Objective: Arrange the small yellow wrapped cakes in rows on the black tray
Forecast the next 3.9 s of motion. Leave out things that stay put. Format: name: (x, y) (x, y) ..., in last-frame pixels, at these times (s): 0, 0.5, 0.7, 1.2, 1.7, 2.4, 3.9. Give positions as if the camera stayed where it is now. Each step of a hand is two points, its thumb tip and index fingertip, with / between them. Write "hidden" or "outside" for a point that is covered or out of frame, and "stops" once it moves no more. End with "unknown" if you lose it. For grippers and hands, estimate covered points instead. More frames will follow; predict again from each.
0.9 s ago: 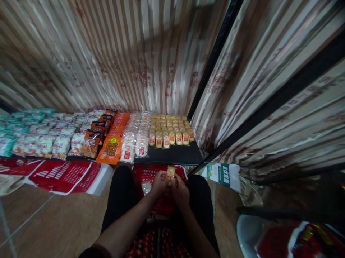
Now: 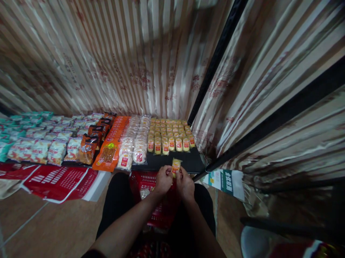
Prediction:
small yellow wrapped cake: (176, 168) (177, 159) (176, 159) (176, 156) (175, 151) (173, 148) (172, 149)
left hand: (170, 173)/(173, 169) (172, 165)/(174, 160) (173, 164)/(174, 159) (171, 161)/(172, 155) (172, 159)/(173, 153) (170, 160)/(174, 154) (169, 168)/(174, 165)
right hand: (178, 171)/(178, 167) (177, 163)/(179, 159) (175, 163)/(179, 158) (175, 159)/(178, 153) (175, 156)/(177, 150) (175, 154)/(177, 149) (175, 164)/(174, 159)

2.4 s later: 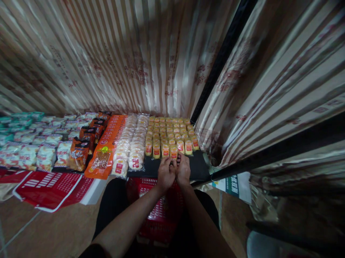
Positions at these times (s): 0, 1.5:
left hand: (170, 166)/(174, 159) (169, 176)/(175, 172)
right hand: (176, 159)/(178, 153) (175, 171)/(174, 164)

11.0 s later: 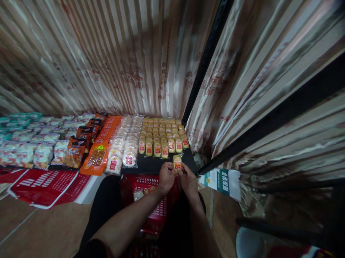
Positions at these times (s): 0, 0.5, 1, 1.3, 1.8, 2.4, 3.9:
small yellow wrapped cake: (177, 164) (176, 159) (175, 153) (174, 151) stops
left hand: (176, 169)/(174, 166) (172, 166)/(173, 159) (172, 163)/(174, 155) (172, 162)/(173, 154) (171, 163)/(173, 154) (171, 164)/(174, 155) (163, 182)/(168, 185)
right hand: (179, 168)/(180, 163) (178, 163)/(178, 157) (177, 157)/(178, 153) (176, 156)/(176, 151) (176, 156)/(178, 150) (175, 156)/(177, 151) (171, 178)/(167, 175)

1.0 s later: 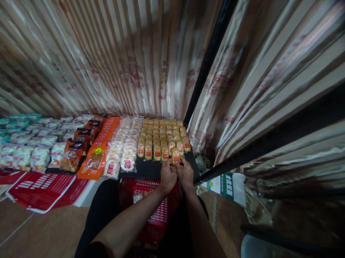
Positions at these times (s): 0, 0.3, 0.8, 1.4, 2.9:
left hand: (172, 168)/(175, 159) (172, 167)/(174, 158) (172, 168)/(173, 158) (172, 169)/(174, 159) (163, 188)/(168, 191)
right hand: (178, 162)/(178, 156) (177, 160)/(177, 155) (177, 160)/(179, 153) (176, 160)/(178, 155) (171, 184)/(167, 180)

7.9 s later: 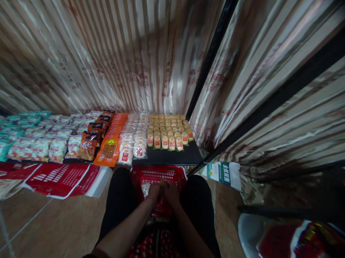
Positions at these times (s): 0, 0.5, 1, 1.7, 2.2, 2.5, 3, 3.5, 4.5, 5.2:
small yellow wrapped cake: (162, 186) (164, 183) (167, 182) (167, 184) (170, 183) (174, 180) (181, 173) (188, 160) (190, 147) (190, 142)
left hand: (164, 183)/(164, 186) (165, 181)/(164, 186) (168, 184)/(166, 184) (167, 189)/(166, 183) (169, 190)/(170, 183) (171, 187)/(167, 176) (179, 180)/(179, 172) (185, 165)/(186, 160) (189, 150)/(189, 148) (189, 148)/(193, 145)
right hand: (165, 183)/(162, 182) (168, 183)/(164, 182) (170, 183)/(168, 182) (169, 183)/(170, 184) (172, 184)/(173, 183) (176, 183)/(176, 180) (184, 176)/(183, 174) (189, 163)/(189, 161) (189, 150)/(192, 147) (189, 147)/(191, 143)

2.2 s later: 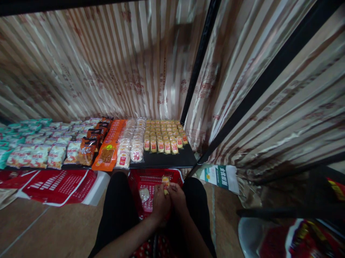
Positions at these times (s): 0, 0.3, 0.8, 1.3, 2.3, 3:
small yellow wrapped cake: (166, 185) (169, 182) (176, 175) (182, 162) (184, 149) (183, 145)
left hand: (165, 192)/(166, 185) (167, 188)/(163, 178) (174, 181)/(174, 174) (180, 166)/(180, 161) (182, 152)/(183, 150) (183, 151)/(186, 148)
right hand: (168, 186)/(169, 185) (172, 185)/(172, 182) (179, 178)/(178, 175) (183, 165)/(183, 163) (183, 153)/(186, 150) (183, 150)/(185, 146)

